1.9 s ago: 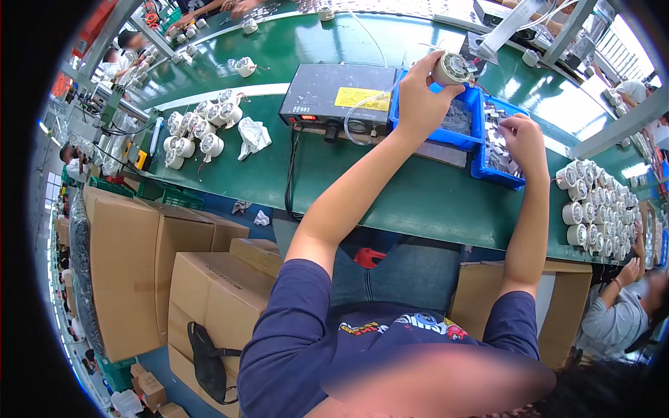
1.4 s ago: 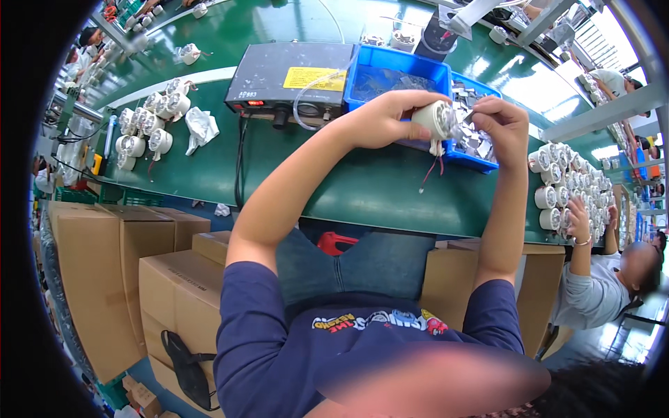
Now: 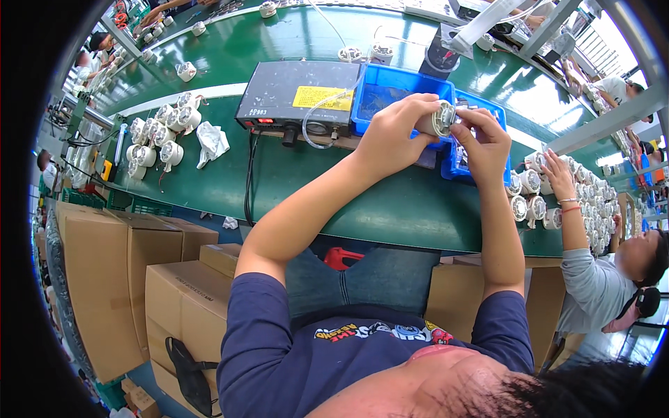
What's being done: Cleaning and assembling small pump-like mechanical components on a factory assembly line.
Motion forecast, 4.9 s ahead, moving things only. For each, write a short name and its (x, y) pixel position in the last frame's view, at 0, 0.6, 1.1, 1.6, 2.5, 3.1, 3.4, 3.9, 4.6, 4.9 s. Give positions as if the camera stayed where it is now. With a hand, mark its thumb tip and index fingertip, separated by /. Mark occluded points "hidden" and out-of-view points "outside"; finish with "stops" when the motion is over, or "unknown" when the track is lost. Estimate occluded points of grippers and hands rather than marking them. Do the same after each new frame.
white round pump housing: (437, 118) (436, 120) (438, 78) (435, 72) (437, 71) (437, 73) (438, 71) (440, 77) (524, 92) (511, 90)
left hand: (431, 135)/(439, 107) (432, 134)/(438, 109) (446, 100)/(423, 65) (442, 96)/(421, 57) (443, 97)/(423, 58) (442, 98)/(423, 60) (443, 98)/(424, 59) (443, 105)/(423, 64) (444, 200)/(454, 198) (443, 221)/(453, 224)
right hand: (452, 130)/(456, 115) (451, 130)/(449, 116) (446, 126)/(460, 84) (445, 132)/(460, 82) (446, 133)/(460, 83) (441, 139)/(461, 83) (442, 139)/(461, 83) (455, 126)/(463, 86) (523, 107)/(521, 99) (515, 108)/(514, 102)

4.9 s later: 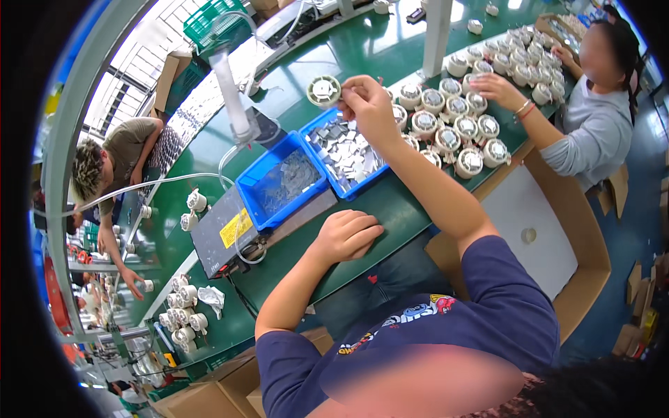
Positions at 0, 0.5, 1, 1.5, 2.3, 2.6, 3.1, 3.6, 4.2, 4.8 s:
white round pump housing: (324, 91) (334, 57) (324, 86) (324, 86) hidden hidden hidden hidden hidden hidden
translucent syringe with pink tip: (230, 94) (230, 94) (230, 94) (230, 94) (230, 94) (230, 94) (230, 94) (230, 94) (230, 94) (221, 83)
grey glue syringe with blue cap: hidden hidden hidden hidden hidden hidden hidden (519, 48) (385, 200) (387, 200)
left hand: (374, 231)/(381, 228) (383, 231)/(390, 225) (372, 233)/(372, 231) (383, 221)/(388, 214) (384, 215)/(392, 210) (385, 214)/(393, 209) (387, 213)/(395, 208) (374, 229)/(377, 230) (231, 154)/(202, 139) (225, 61)/(225, 65)
right hand: (348, 92)/(344, 88) (357, 51)/(352, 53) (360, 53)/(360, 51) unknown

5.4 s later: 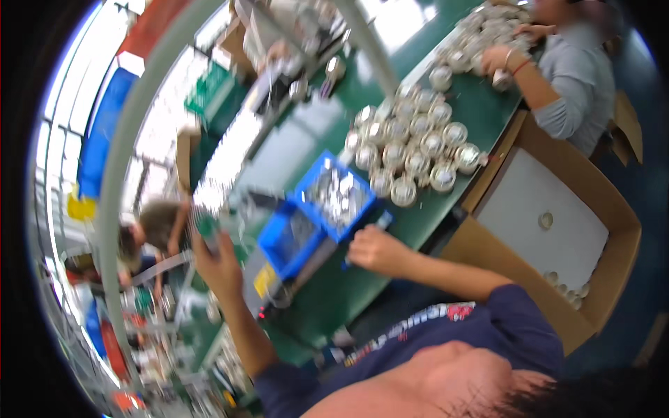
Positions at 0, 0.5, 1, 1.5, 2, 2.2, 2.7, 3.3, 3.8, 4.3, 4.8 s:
translucent syringe with pink tip: (212, 238) (282, 253) (271, 244) (270, 237) (276, 248) (272, 244) (265, 249) (225, 280) (245, 284) (350, 284) (378, 239)
grey glue syringe with blue cap: (368, 238) (346, 243) stops
green syringe adapter with air hose: (206, 224) (294, 235) (299, 203) (291, 213) (308, 231) (315, 214) (320, 211) (324, 167) stops
crumpled white rag: (248, 352) (248, 352) (248, 352) (248, 352) (248, 352) (248, 352) (248, 352) (248, 352) (248, 352) (248, 352) (259, 341)
left hand: (221, 241)/(210, 229) (286, 252)/(279, 245) (284, 231)/(276, 234) (297, 242)/(288, 243) (288, 253)/(285, 241) (287, 241)/(277, 236) (275, 238)/(269, 243) (219, 264)/(229, 264) (254, 280)/(258, 271) (355, 300)/(341, 284) (268, 348)/(264, 350)
right hand: (356, 251)/(351, 246) (319, 260)/(315, 238) (284, 230)/(299, 219) (286, 241)/(289, 217) (292, 249)/(288, 232) (291, 237)/(291, 223) (298, 245)/(292, 227) (332, 258)/(322, 239) (351, 261)/(336, 250) (340, 282)/(327, 271) (362, 255)/(355, 241)

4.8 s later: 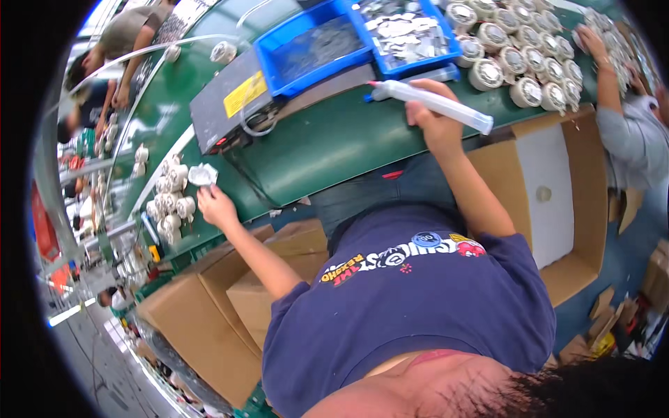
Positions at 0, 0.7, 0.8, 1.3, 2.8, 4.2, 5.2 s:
translucent syringe with pink tip: (437, 104) (434, 108) (428, 111) (417, 121) (410, 121) (403, 126) (461, 66)
crumpled white rag: (203, 176) (290, 140) (324, 129) (350, 125) (357, 132) (350, 133) (430, 119)
left hand: (211, 187)/(206, 188) (274, 154)/(270, 140) (299, 140)/(300, 128) (337, 131)/(332, 117) (338, 120)/(347, 124) (339, 120)/(348, 127) (419, 99)/(432, 106)
right hand: (405, 111)/(407, 90) (413, 115)/(411, 93) (408, 120)/(404, 98) (393, 130)/(389, 109) (377, 131)/(379, 117) (386, 137)/(380, 117) (431, 103)/(425, 86)

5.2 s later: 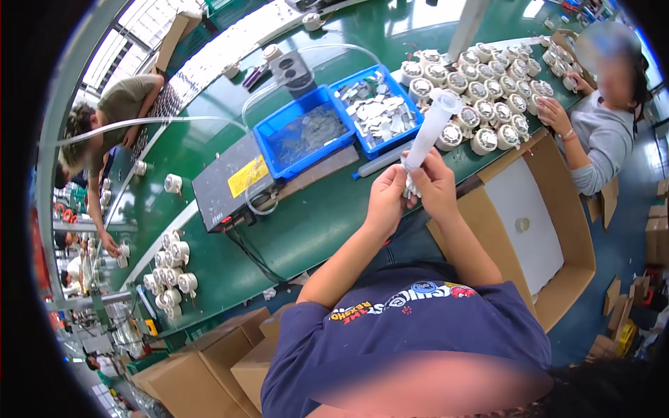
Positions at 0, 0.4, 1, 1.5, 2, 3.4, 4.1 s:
translucent syringe with pink tip: (430, 131) (412, 118) (311, 202) (319, 197) (317, 190) (324, 193) (341, 179)
crumpled white rag: (411, 182) (411, 179) (382, 196) (381, 180) (392, 173) (386, 207) (396, 204)
left hand: (399, 166)/(411, 170) (399, 190)/(402, 179) (339, 201)/(330, 183) (344, 194)/(340, 177) (341, 187)/(337, 170) (336, 203)/(318, 175) (338, 183)/(334, 168)
right hand: (410, 167)/(403, 154) (408, 171)/(406, 151) (367, 176)/(363, 169) (386, 174)/(371, 149) (394, 175)/(388, 157) (388, 195)/(384, 201) (394, 203)/(403, 200)

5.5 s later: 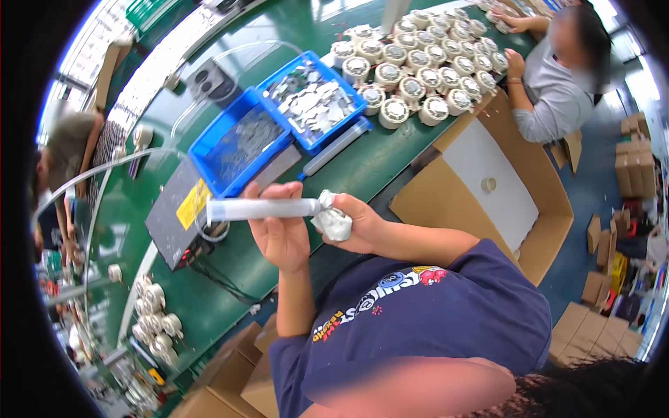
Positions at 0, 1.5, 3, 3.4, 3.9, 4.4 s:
translucent syringe with pink tip: (263, 209) (255, 203) (291, 245) (316, 267) (306, 248) (289, 239)
crumpled white rag: (331, 218) (338, 195) (327, 231) (348, 259) (342, 242) (338, 225)
left hand: (262, 204)/(258, 181) (253, 208)/(254, 192) (293, 245)/(294, 238) (309, 265)/(315, 271) (302, 253)/(301, 243) (296, 242)/(293, 226)
right hand: (334, 195)/(323, 201) (344, 183)/(336, 190) (337, 232)/(329, 223) (356, 252)/(355, 245) (343, 247)/(346, 245) (337, 222)/(332, 228)

